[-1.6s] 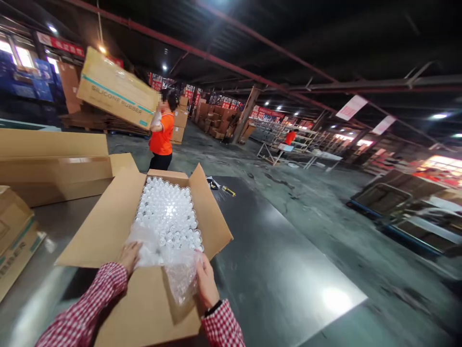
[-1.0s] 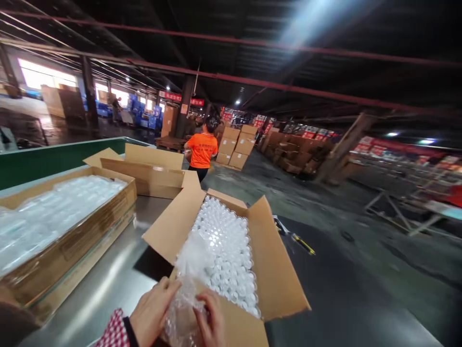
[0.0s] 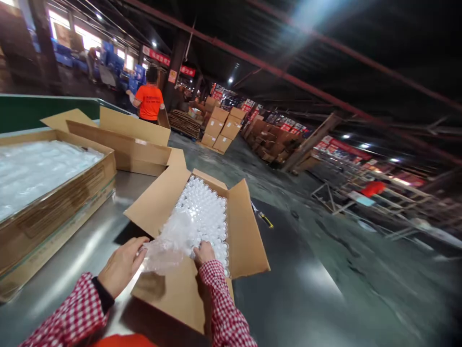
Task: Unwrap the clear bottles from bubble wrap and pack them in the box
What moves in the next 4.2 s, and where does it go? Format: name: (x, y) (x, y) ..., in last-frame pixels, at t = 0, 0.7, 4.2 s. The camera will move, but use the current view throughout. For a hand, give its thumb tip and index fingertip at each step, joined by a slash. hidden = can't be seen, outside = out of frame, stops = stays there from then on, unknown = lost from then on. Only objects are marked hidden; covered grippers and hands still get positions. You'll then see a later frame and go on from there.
left hand: (146, 248)/(149, 247) (160, 239)/(159, 249) (90, 260)/(98, 246)

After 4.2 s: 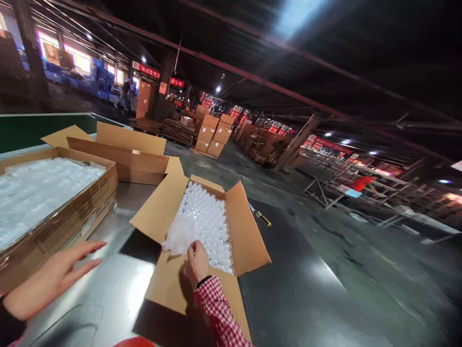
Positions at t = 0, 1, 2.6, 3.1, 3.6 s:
clear bubble wrap pouch: (180, 237) (206, 288) (198, 300) (197, 294) (198, 300)
small clear capped bottle: hidden hidden hidden (220, 244) (200, 284)
left hand: (112, 261)/(117, 250) (199, 273)/(195, 276) (192, 280)/(179, 290) (192, 263)/(190, 271) (202, 261)/(196, 276)
right hand: (190, 245)/(187, 248) (228, 262)/(225, 261) (208, 263)/(202, 258) (234, 246)/(229, 237) unknown

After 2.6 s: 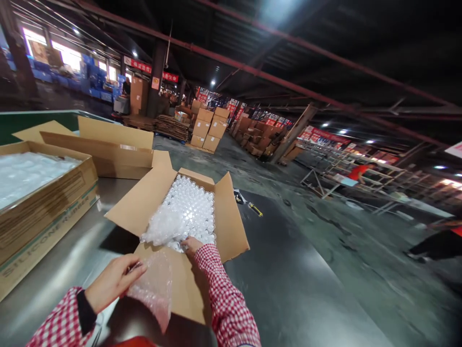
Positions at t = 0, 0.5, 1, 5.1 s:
small clear capped bottle: hidden (190, 231) (158, 271) hidden
left hand: (148, 268)/(135, 278) (153, 251)/(152, 260) (162, 248)/(156, 264) unknown
right hand: (187, 254)/(181, 249) (203, 233)/(201, 224) unknown

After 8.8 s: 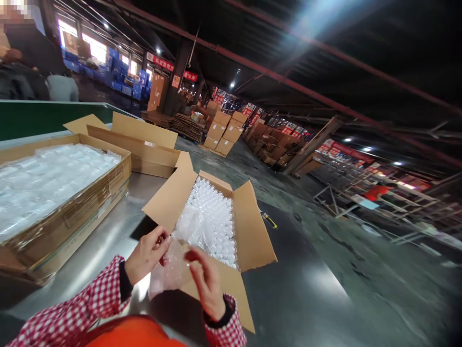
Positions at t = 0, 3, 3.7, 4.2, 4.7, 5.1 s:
clear bubble wrap pouch: hidden (215, 235) (177, 255) (163, 260) (165, 257) (165, 250)
left hand: (173, 238)/(169, 244) (176, 242)/(177, 232) (167, 233)/(168, 231) (164, 252)/(162, 254) (163, 244)/(159, 248) (163, 232)/(159, 240)
right hand: (189, 268)/(191, 244) (240, 236)/(230, 232) unknown

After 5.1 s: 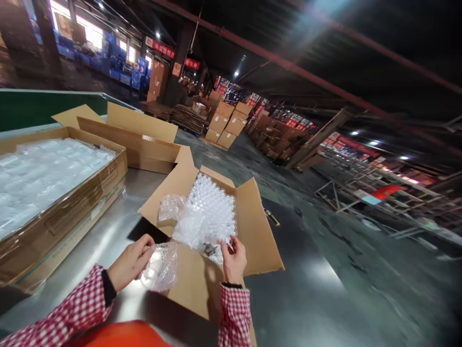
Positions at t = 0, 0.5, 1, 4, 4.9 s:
clear bubble wrap pouch: (160, 267) (159, 268) (158, 282) hidden hidden
clear bubble wrap pouch: (171, 208) (171, 208) (171, 208) (155, 232) (166, 288)
small clear capped bottle: (220, 240) (166, 261) hidden hidden hidden
left hand: (157, 246)/(153, 253) (156, 241)/(154, 249) (165, 251)/(166, 260) (140, 247)/(131, 218) (159, 278)/(153, 283)
right hand: (222, 240)/(228, 236) (177, 272)/(177, 265) (155, 277)/(150, 268) (174, 227)/(169, 225) (201, 256)/(199, 251)

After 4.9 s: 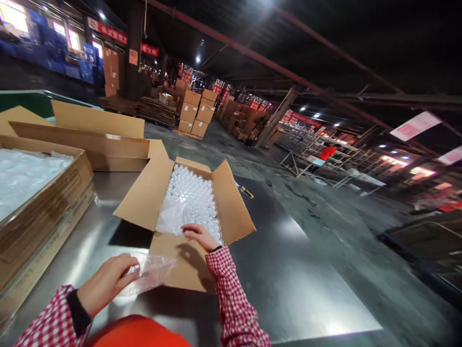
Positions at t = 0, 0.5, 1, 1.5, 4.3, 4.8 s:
clear bubble wrap pouch: (148, 273) (125, 255) (127, 249) (109, 278) hidden hidden
clear bubble wrap pouch: hidden hidden hidden hidden (194, 208) (175, 276)
small clear capped bottle: hidden hidden (148, 236) (123, 265) hidden hidden
left hand: (141, 266)/(136, 273) (125, 235)/(127, 242) (123, 232)/(125, 239) (124, 239)/(125, 246) (110, 252)/(110, 246) (172, 256)/(166, 247)
right hand: (183, 237)/(181, 234) (199, 230)/(196, 229) (170, 242)/(168, 226) (138, 259)/(124, 258) (207, 205)/(205, 205) (195, 236)/(190, 243)

